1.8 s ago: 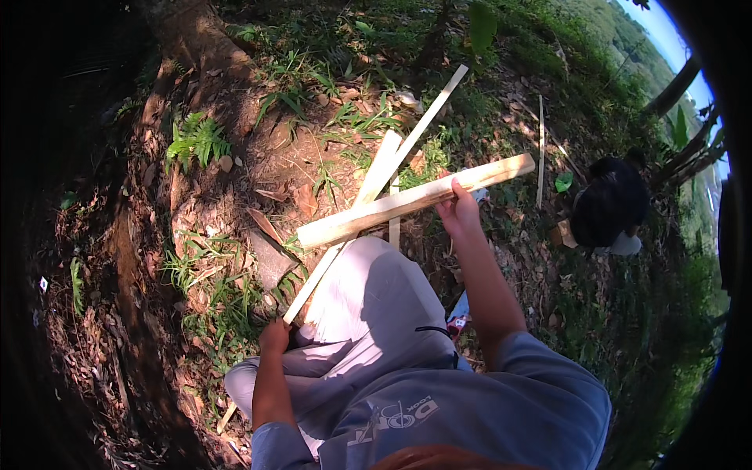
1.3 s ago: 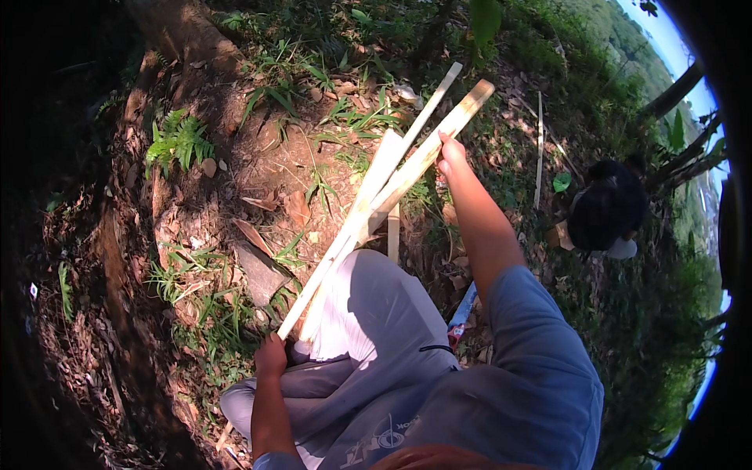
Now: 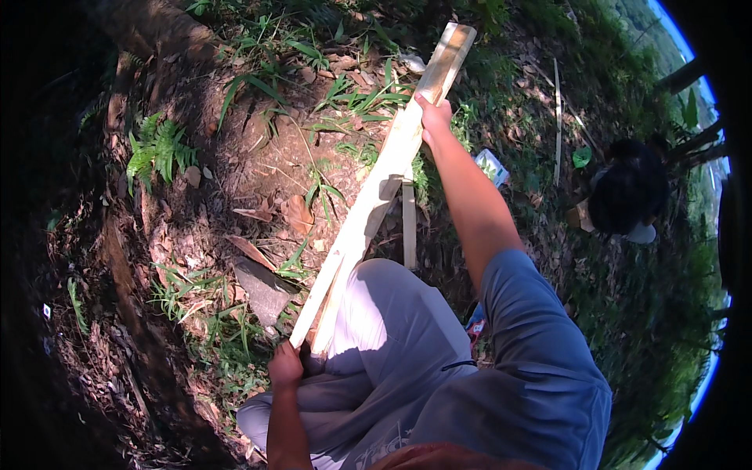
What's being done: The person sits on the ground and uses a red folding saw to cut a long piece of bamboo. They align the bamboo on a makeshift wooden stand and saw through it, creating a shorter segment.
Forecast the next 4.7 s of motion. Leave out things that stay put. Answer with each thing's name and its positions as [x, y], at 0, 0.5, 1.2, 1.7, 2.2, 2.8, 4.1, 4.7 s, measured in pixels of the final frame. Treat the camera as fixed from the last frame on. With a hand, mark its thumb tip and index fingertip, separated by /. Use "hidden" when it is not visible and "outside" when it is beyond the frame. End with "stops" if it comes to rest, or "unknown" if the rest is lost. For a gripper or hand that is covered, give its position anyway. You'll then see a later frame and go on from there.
short thick wooden plank: [407, 135] [404, 146] [411, 154] [412, 139] [411, 154] [436, 158] [323, 334] [315, 311]
long thin wooden strip: [337, 250] [338, 256] [335, 277] [341, 255] [333, 280] [337, 269] [311, 313] [312, 290]
left hand: [297, 349]/[288, 347] [299, 350]/[290, 348] [303, 352]/[293, 351] [300, 352]/[290, 349] [303, 350]/[294, 349] [305, 342]/[293, 339] outside/[240, 444] [287, 340]/[279, 330]
right hand: [416, 93]/[423, 93] [412, 93]/[416, 94] [419, 94]/[420, 99] [419, 96]/[418, 98] [422, 95]/[423, 98] [465, 103]/[461, 105] [311, 339]/[317, 332] [298, 331]/[303, 325]

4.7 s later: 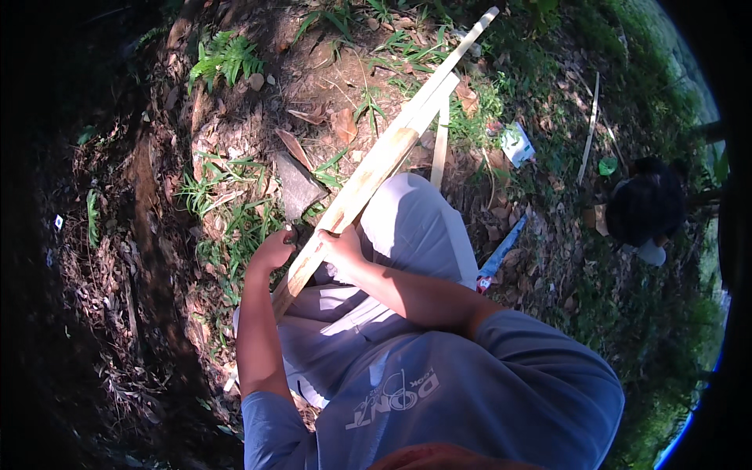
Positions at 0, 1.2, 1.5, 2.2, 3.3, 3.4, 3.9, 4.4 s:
short thick wooden plank: [338, 219] [343, 209] [346, 200] [365, 200] [352, 228] [352, 227] [363, 233] [340, 304]
long thin wooden strip: [341, 197] [332, 200] [328, 198] [337, 216] [298, 277] [297, 276] [297, 281] [294, 293]
left hand: [303, 245]/[297, 238] [306, 237]/[308, 248] [303, 222]/[299, 237] [321, 226]/[317, 232] [348, 255]/[330, 230] [348, 253]/[331, 229] [355, 225]/[339, 232] [346, 320]/[327, 302]
right hand: [318, 234]/[323, 230] [316, 235]/[325, 230] [321, 225]/[331, 219] [345, 217]/[346, 211] [368, 197]/[369, 196] [367, 195]/[369, 195] [374, 205]/[373, 203] [347, 283]/[346, 277]

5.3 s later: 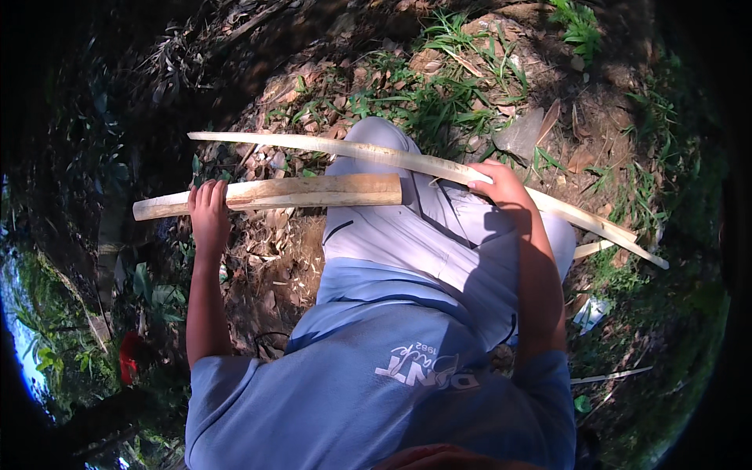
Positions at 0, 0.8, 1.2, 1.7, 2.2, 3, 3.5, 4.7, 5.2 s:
short thick wooden plank: [268, 194] [275, 157] [276, 155] [273, 156] [277, 155] [272, 170] [297, 125] [423, 204] [354, 185]
long thin wooden strip: [441, 168] [424, 165] [438, 169] [420, 161] [421, 160] [466, 177] [477, 176] [434, 159] [434, 159]
left hand: [220, 197]/[223, 180] [232, 156]/[237, 133] [235, 151]/[240, 126] [234, 153]/[237, 127] [234, 155]/[239, 126] [221, 178]/[223, 163] [254, 195]/[255, 177] [413, 206]/[420, 184] [314, 186]/[264, 184]
right hand: [470, 186]/[467, 165] [470, 187]/[468, 166] [471, 187]/[468, 167] [478, 191]/[475, 170] [471, 187]/[472, 167] [458, 183]/[460, 171] [456, 181]/[458, 168] [545, 227]/[529, 212] [461, 194]/[443, 191]

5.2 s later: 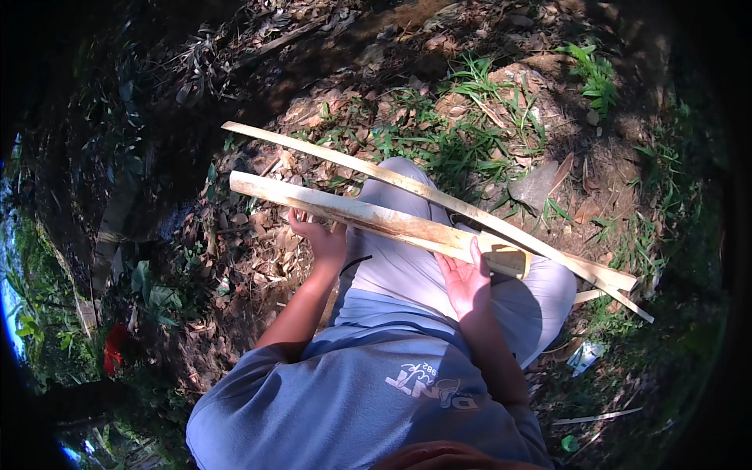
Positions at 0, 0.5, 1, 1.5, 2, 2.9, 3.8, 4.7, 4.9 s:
short thick wooden plank: [378, 221] [375, 206] [348, 175] [341, 173] [347, 172] [342, 171] [350, 173] stops
left hand: [337, 216]/[289, 206] [315, 182]/[316, 181] [295, 152]/[293, 153] [282, 148]/[283, 145] [278, 144]/[287, 139] [289, 138]/[287, 139] [278, 133]/[283, 140] [275, 132]/[276, 137] [275, 128]/[275, 134]
right hand: [477, 239]/[460, 235] [464, 235]/[448, 230] [463, 239]/[440, 230] [456, 242]/[437, 232] [450, 242]/[437, 232] [477, 226]/[459, 226] [463, 221]/[456, 220] [455, 218]/[448, 211] [457, 218]/[450, 211]

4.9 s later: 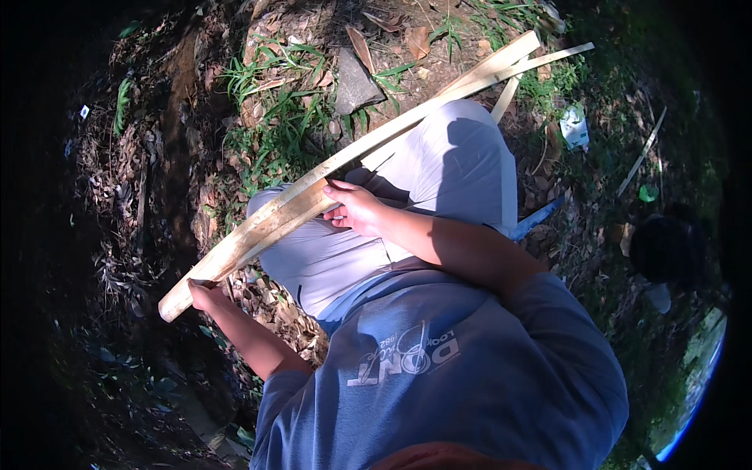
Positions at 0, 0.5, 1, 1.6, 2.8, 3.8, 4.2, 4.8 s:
short thick wooden plank: [244, 244] [246, 247] [248, 243] [245, 250] [243, 250] [255, 252] [322, 231] [453, 203]
long thin wooden strip: [347, 154] [347, 154] [347, 154] [347, 154] [349, 161] [352, 157] [351, 159] [371, 145]
left hand: [187, 278]/[193, 279] [184, 277]/[189, 277] [190, 271]/[198, 273] [192, 277]/[198, 278] [318, 174]/[325, 173] [322, 176]/[324, 178] [323, 177]/[318, 192] [320, 179]/[319, 190]
right hand: [324, 188]/[320, 186] [318, 192]/[318, 189] [327, 185]/[324, 173] [320, 179]/[316, 177] [320, 182]/[319, 177] [310, 204]/[311, 205] [417, 181]/[409, 177] [531, 175]/[524, 168]

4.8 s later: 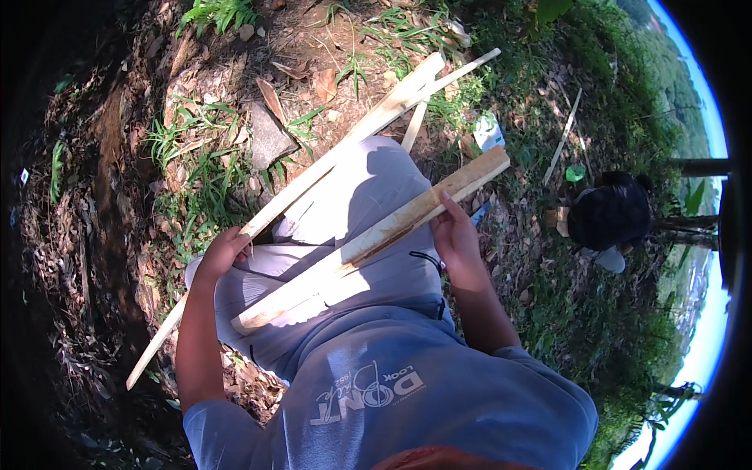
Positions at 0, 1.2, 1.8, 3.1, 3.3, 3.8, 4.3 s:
short thick wooden plank: [378, 237] [396, 109] [408, 124] [415, 139] [416, 140] [418, 140] [427, 138]
long thin wooden strip: [294, 190] [320, 174] [315, 193] [322, 224] [320, 229] [319, 236] [328, 218]
left hand: [248, 236]/[249, 246] [174, 318]/[171, 307] [174, 324]/[164, 317] [169, 343]/[163, 340] [166, 344]/[159, 341] [163, 349]/[157, 343] [162, 339]/[153, 328]
right hand: [449, 195]/[441, 189] [466, 83]/[464, 81] [466, 82]/[462, 86] [450, 83]/[469, 83] [454, 84]/[468, 84] [454, 82]/[468, 81] [456, 76]/[460, 75]

